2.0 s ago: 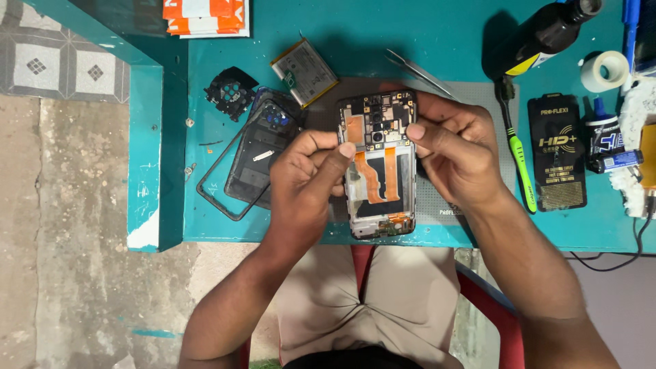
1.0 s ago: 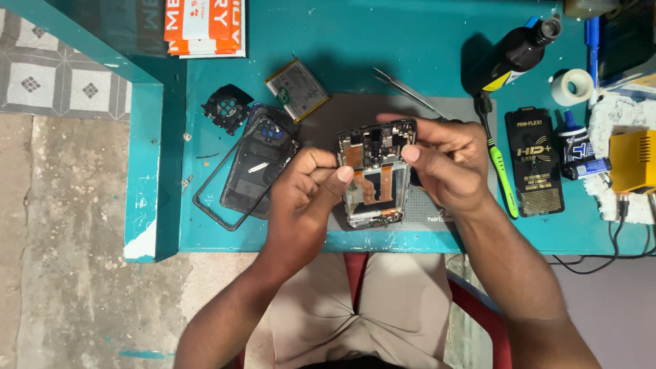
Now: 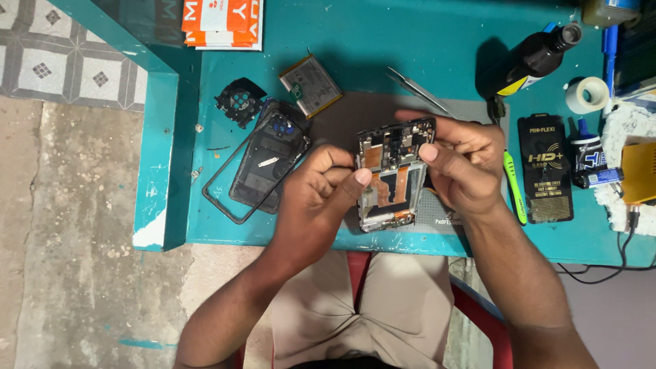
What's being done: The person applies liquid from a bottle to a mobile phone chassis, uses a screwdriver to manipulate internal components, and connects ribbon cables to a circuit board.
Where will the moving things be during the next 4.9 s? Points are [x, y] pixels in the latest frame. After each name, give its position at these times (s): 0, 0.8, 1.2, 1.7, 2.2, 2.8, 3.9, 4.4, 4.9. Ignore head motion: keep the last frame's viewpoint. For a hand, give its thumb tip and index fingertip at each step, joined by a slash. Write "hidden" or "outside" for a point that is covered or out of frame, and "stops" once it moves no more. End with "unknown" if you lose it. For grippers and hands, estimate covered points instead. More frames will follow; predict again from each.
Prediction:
left hand: [365, 176]/[362, 172] [371, 181]/[367, 165] [372, 184]/[368, 170] [370, 189]/[367, 175] [375, 194]/[371, 180] [370, 187]/[368, 173] [364, 176]/[359, 164] [365, 172]/[369, 161] [356, 168]/[362, 158]
right hand: [428, 151]/[410, 119] [383, 171]/[410, 104] [384, 165]/[403, 123] [381, 167]/[407, 128] [402, 165]/[415, 129] [377, 177]/[403, 126] [378, 161]/[402, 124] [378, 157]/[395, 120] [383, 159]/[402, 104]

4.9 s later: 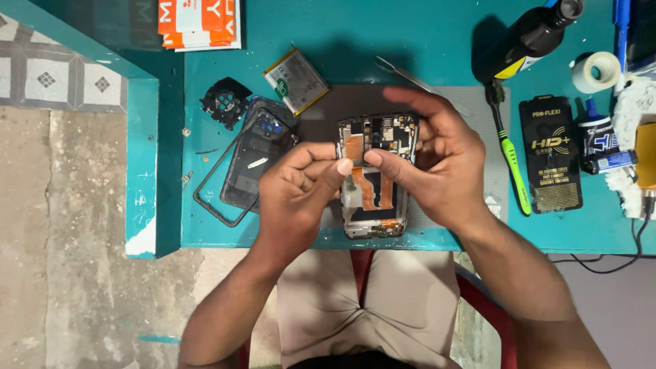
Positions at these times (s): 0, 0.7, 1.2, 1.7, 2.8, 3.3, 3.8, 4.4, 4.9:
opened phone chassis: [375, 176] [389, 149] [378, 201] [378, 197] [382, 184] stops
dark blue and orange screwdriver: hidden hidden hidden hidden [449, 136] [447, 140] [525, 122] [560, 153] [530, 188]
left hand: [344, 166]/[351, 154] [339, 160]/[338, 155] [346, 209]/[333, 164] [354, 223]/[334, 160] [344, 219]/[337, 204] [350, 230]/[332, 210] [346, 227]/[340, 205] [341, 231]/[338, 209] [339, 230]/[336, 211]
right hand: [372, 155]/[390, 95] [394, 132]/[389, 99] [364, 189]/[366, 171] [366, 177]/[369, 163] [464, 172]/[450, 159] [468, 172]/[454, 162] [561, 145]/[561, 130] [601, 155]/[586, 146] [563, 161]/[541, 169]

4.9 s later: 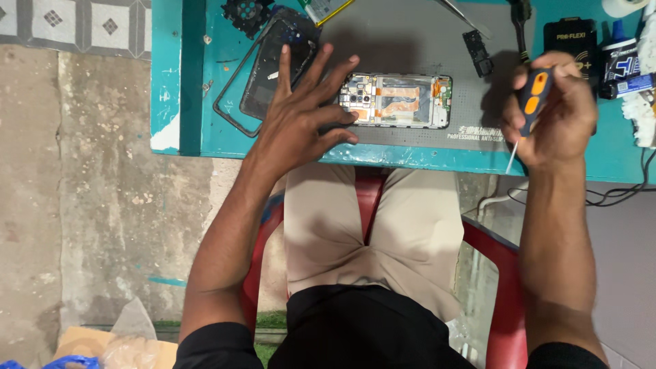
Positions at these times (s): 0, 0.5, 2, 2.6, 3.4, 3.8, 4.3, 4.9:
dark blue and orange screwdriver: [532, 100] [396, 113] hidden hidden hidden hidden hidden hidden
left hand: [352, 146]/[350, 125] [356, 131]/[343, 126] [348, 117]/[346, 105] [362, 131]/[340, 112] [366, 133]/[345, 112] stops
right hand: [562, 69]/[542, 79] [378, 132]/[370, 116] [362, 111]/[373, 89] [366, 97]/[366, 80] [362, 93]/[369, 71] [368, 91]/[375, 70] [380, 94]/[390, 73] [376, 87]/[387, 60]

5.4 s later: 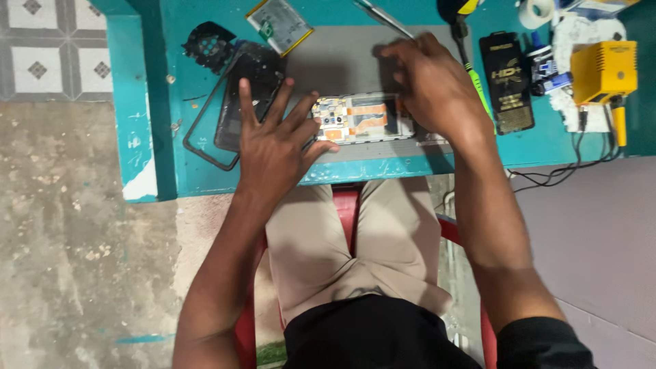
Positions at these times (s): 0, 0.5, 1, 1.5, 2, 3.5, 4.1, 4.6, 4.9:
green and black toothbrush: [472, 74] [458, 41] [435, 71] [409, 107] [400, 98] [415, 90] [407, 93] [392, 105] [392, 97]
right hand: [412, 94]/[390, 55] [458, 66]/[475, 50] [457, 68]/[463, 54] [356, 112]/[350, 107] [360, 103]/[349, 99] [362, 88]/[356, 81] [365, 94]/[359, 87] [354, 112]/[351, 108] [339, 109]/[336, 98]

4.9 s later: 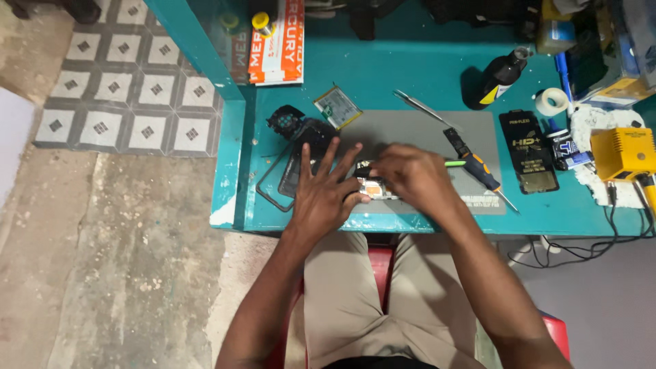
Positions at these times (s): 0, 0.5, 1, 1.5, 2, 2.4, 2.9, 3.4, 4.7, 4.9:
green and black toothbrush: [422, 167] [437, 156] [431, 167] [422, 162] [435, 156] [440, 164] [435, 164] [446, 153] [436, 179] [456, 183]
left hand: [367, 199]/[359, 190] [365, 198]/[355, 189] [370, 196]/[357, 181] [369, 195]/[356, 181] [368, 195]/[356, 183] [370, 195]/[358, 182] [369, 197]/[358, 183] [368, 199]/[356, 181] [371, 213]/[355, 180] [368, 191]/[354, 182]
right hand: [378, 173]/[377, 165] [394, 156]/[390, 150] [384, 167]/[384, 159] [379, 163]/[380, 159] [387, 161]/[386, 156] [397, 164]/[397, 160] [391, 167]/[391, 164] [394, 159]/[395, 155] [385, 183]/[385, 181] [398, 182]/[397, 180]

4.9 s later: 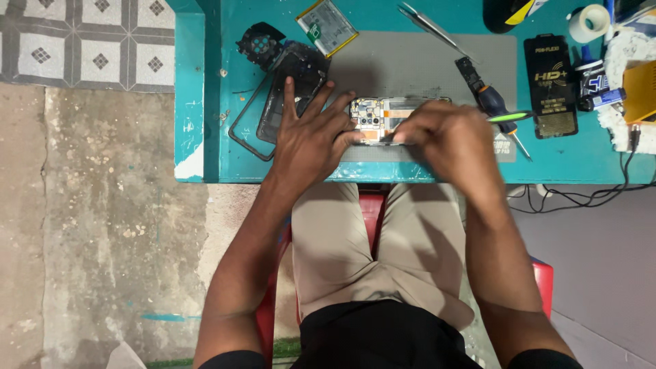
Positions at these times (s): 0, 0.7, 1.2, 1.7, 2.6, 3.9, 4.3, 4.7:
opened phone chassis: [394, 120] [394, 120] [394, 120] [394, 120] [394, 120] [353, 89] [338, 89] [328, 90]
green and black toothbrush: [463, 126] [454, 94] [451, 107] [561, 86] [545, 95] stops
left hand: [363, 138]/[347, 128] [351, 132]/[346, 133] [355, 132]/[349, 133] [345, 128]/[353, 119] [352, 135]/[360, 131] [362, 141]/[366, 127] [370, 151]/[367, 125] [368, 152]/[365, 125]
right hand: [399, 128]/[398, 125] [389, 104]/[389, 96] [396, 109]/[400, 103] [557, 69]/[546, 52] [494, 106]/[501, 94] [367, 134]/[393, 99] [365, 126]/[386, 94] [364, 118]/[380, 80]

